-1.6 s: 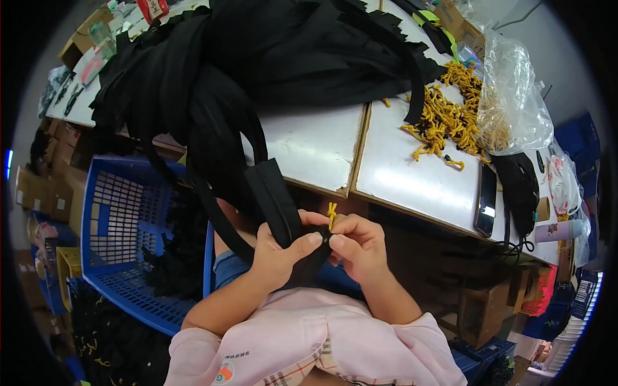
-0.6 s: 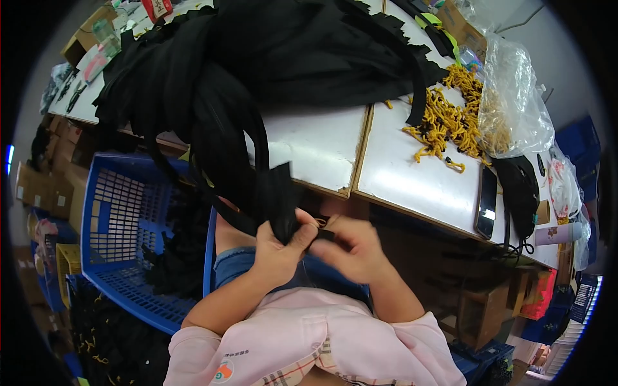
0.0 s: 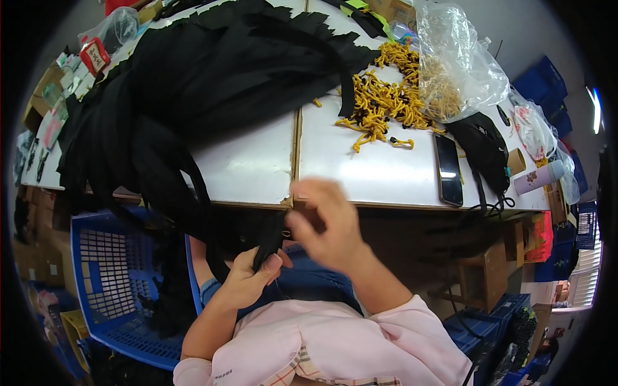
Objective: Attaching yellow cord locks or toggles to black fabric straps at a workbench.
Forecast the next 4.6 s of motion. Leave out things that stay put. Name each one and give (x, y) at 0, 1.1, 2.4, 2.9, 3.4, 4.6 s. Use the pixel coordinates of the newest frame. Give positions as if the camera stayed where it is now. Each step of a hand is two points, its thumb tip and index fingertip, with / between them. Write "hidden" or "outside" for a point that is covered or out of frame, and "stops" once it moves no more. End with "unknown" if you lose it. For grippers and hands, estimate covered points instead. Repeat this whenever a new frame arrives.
black zipper strip: hidden (278, 253) (276, 256) (269, 267) (267, 267) (277, 257)
black zipper strip: (268, 236) (235, 237) (234, 229) (225, 237) (218, 235) (252, 256)
yellow cord zipper pull: hidden hidden (323, 174) (259, 233) (274, 243) (268, 237)
left hand: (278, 258)/(289, 259) (277, 250)/(278, 244) (280, 249)/(278, 241) (270, 256)/(268, 245) (266, 255)/(267, 239) (277, 263)/(276, 253)
right hand: (297, 213)/(299, 191) (286, 248)/(285, 249) (330, 184)/(331, 172) (277, 248)/(274, 236) (283, 249)/(284, 248) (282, 260)/(278, 247)

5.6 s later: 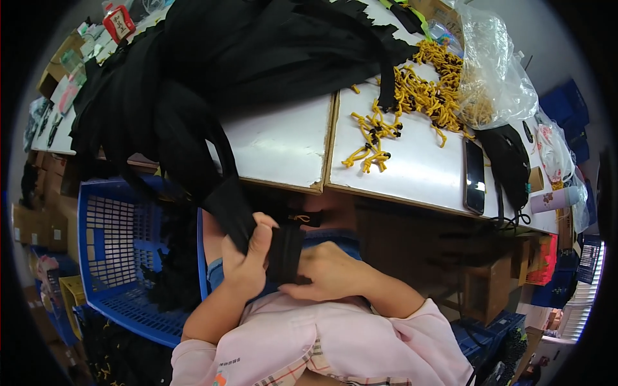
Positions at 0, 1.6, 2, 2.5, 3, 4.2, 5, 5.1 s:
black zipper strip: (285, 253) (300, 235) (302, 245) (300, 249) (291, 246) hidden hidden hidden
black zipper strip: (232, 212) (262, 203) (259, 207) (250, 216) (239, 208) (276, 249) (304, 239) (307, 237)
yellow cord zipper pull: hidden (396, 131) (300, 199) (301, 199) (300, 218) hidden hidden hidden
left hand: (263, 228)/(276, 231) (297, 227)/(299, 221) (303, 231)/(300, 224) (298, 236)/(296, 228) (290, 233)/(289, 216) (292, 257)/(292, 253) (310, 253)/(314, 249) (303, 239)/(303, 232)
right hand: (288, 291)/(287, 272) (409, 119)/(402, 116) (313, 225)/(314, 212) (308, 231)/(312, 222) (303, 233)/(306, 230) (300, 256)/(298, 224) (313, 235)/(313, 242) (321, 227)/(320, 222)

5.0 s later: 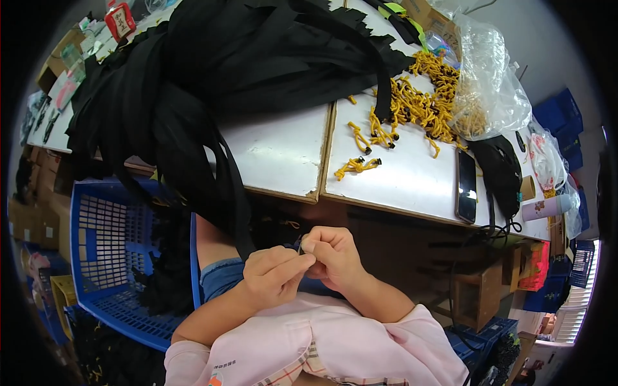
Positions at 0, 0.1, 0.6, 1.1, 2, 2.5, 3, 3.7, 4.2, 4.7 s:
black zipper strip: (300, 248) (303, 246) (300, 245) (287, 254) (295, 251) (293, 257) (295, 252) (287, 254) (296, 260) (232, 194)
yellow cord zipper pull: hidden hidden (338, 177) (300, 215) (295, 227) (290, 222) (305, 227) (295, 236) (283, 243) (235, 248)
left hand: (305, 262)/(310, 258) (298, 247)/(299, 241) (301, 241)/(298, 231) (297, 247)/(297, 240) (290, 250)/(296, 231) (291, 251)/(294, 232) (294, 260)/(287, 246) (289, 259)/(292, 246) (277, 259)/(280, 249) (228, 89)/(203, 35)
right hand: (308, 244)/(308, 250) (317, 236)/(315, 231) (359, 195)/(359, 190) (305, 241)/(308, 237) (304, 245)/(307, 244) (301, 250)/(299, 251) (298, 259)/(302, 250) (299, 256)/(302, 247) (297, 267)/(293, 253) (281, 156)/(261, 143)

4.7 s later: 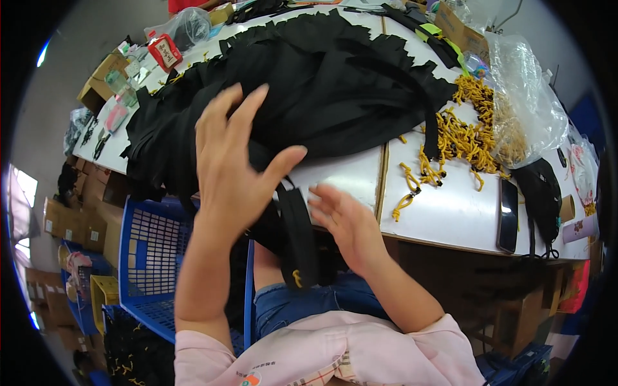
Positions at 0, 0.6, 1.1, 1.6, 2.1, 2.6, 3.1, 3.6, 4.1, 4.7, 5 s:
bundle of black zipper strips: (348, 125) (328, 110) (326, 77) (396, 43) (488, 63) (475, 63) (509, 89) (494, 158) (431, 105) (301, 237) (299, 227)
yellow cord zipper pull: (402, 139) (402, 139) hidden hidden hidden hidden hidden hidden hidden hidden (389, 117)
left hand: (295, 146)/(266, 96) (258, 74)/(240, 46) (304, 81)/(293, 48) (414, 44)/(377, 32) (514, 77)/(487, 56) (490, 24)/(477, 19) (552, 89)/(530, 72) unknown
right hand: (342, 202)/(322, 185) (293, 109)/(284, 107) (348, 59)/(329, 54) (453, 30)/(421, 12) (527, 66)/(512, 46) (551, 106)/(533, 76) (558, 92)/(530, 64) (589, 174)/(584, 154) outside/(449, 15) (354, 119)/(356, 118) (396, 134)/(391, 130)

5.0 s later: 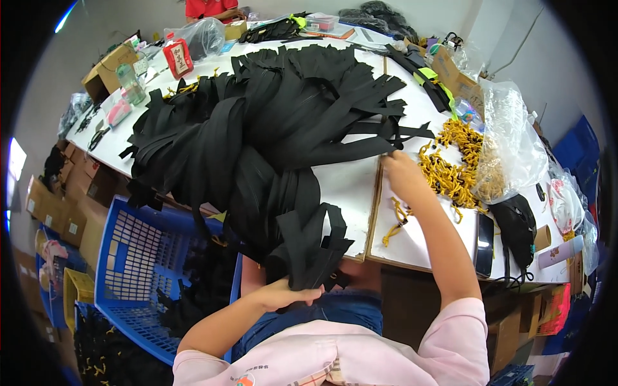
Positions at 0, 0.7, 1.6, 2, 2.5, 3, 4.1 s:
bundle of black zipper strips: (299, 246) (332, 252) (313, 259) (318, 288) (314, 251) (310, 258) (309, 260)
yellow cord zipper pull: (392, 233) (392, 233) (392, 233) (392, 233) (376, 232) (355, 256) (359, 272)
left hand: (321, 295)/(321, 295) (355, 309)/(361, 298) (351, 283)/(345, 272) (345, 288)/(349, 271) (353, 278)/(351, 268) (356, 283)/(355, 273) (354, 291)/(352, 276)
right hand: (390, 169)/(386, 165) (376, 270)/(399, 242) (359, 283)/(357, 285) (363, 275)/(361, 280) (386, 255)/(389, 246) (365, 281)/(368, 273) (369, 283)/(366, 290)

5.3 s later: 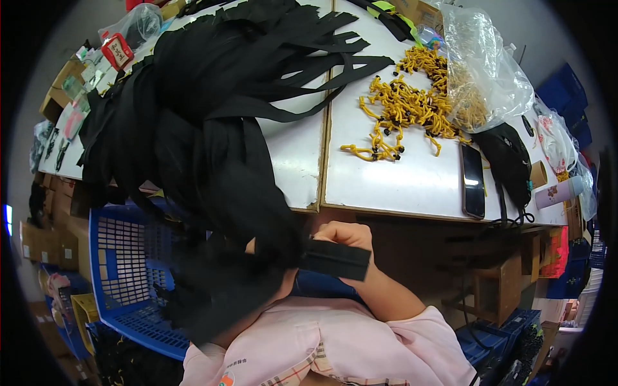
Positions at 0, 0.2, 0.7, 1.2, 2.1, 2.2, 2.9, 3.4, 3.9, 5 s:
bundle of black zipper strips: (261, 241) (281, 269) (263, 203) (261, 207) (259, 212) (260, 211) (254, 222) (254, 223) (257, 214) (252, 218)
black zipper strip: hidden hidden (310, 245) (309, 257) (311, 258) (311, 258) (312, 257) (310, 259) (305, 256) (309, 253)
yellow cord zipper pull: (356, 152) (356, 152) (361, 154) (312, 211) (310, 215) (309, 216) (304, 222) (305, 214) (312, 233) hidden
left hand: (306, 250)/(300, 232) (318, 264)/(318, 245) (311, 228)/(304, 214) (317, 238)/(314, 219) (314, 241)/(314, 225) (314, 240)/(314, 224) (313, 243)/(311, 225) (312, 238)/(309, 222) (303, 239)/(306, 225) (310, 241)/(312, 225)
right hand: (313, 241)/(313, 249) (314, 238)/(313, 247) (379, 164)/(380, 156) (324, 241)/(324, 228) (327, 236)/(324, 228) (327, 237)/(323, 228) (326, 239)/(318, 232) (324, 235)/(316, 228) (322, 240)/(322, 240) (319, 241)/(317, 246)

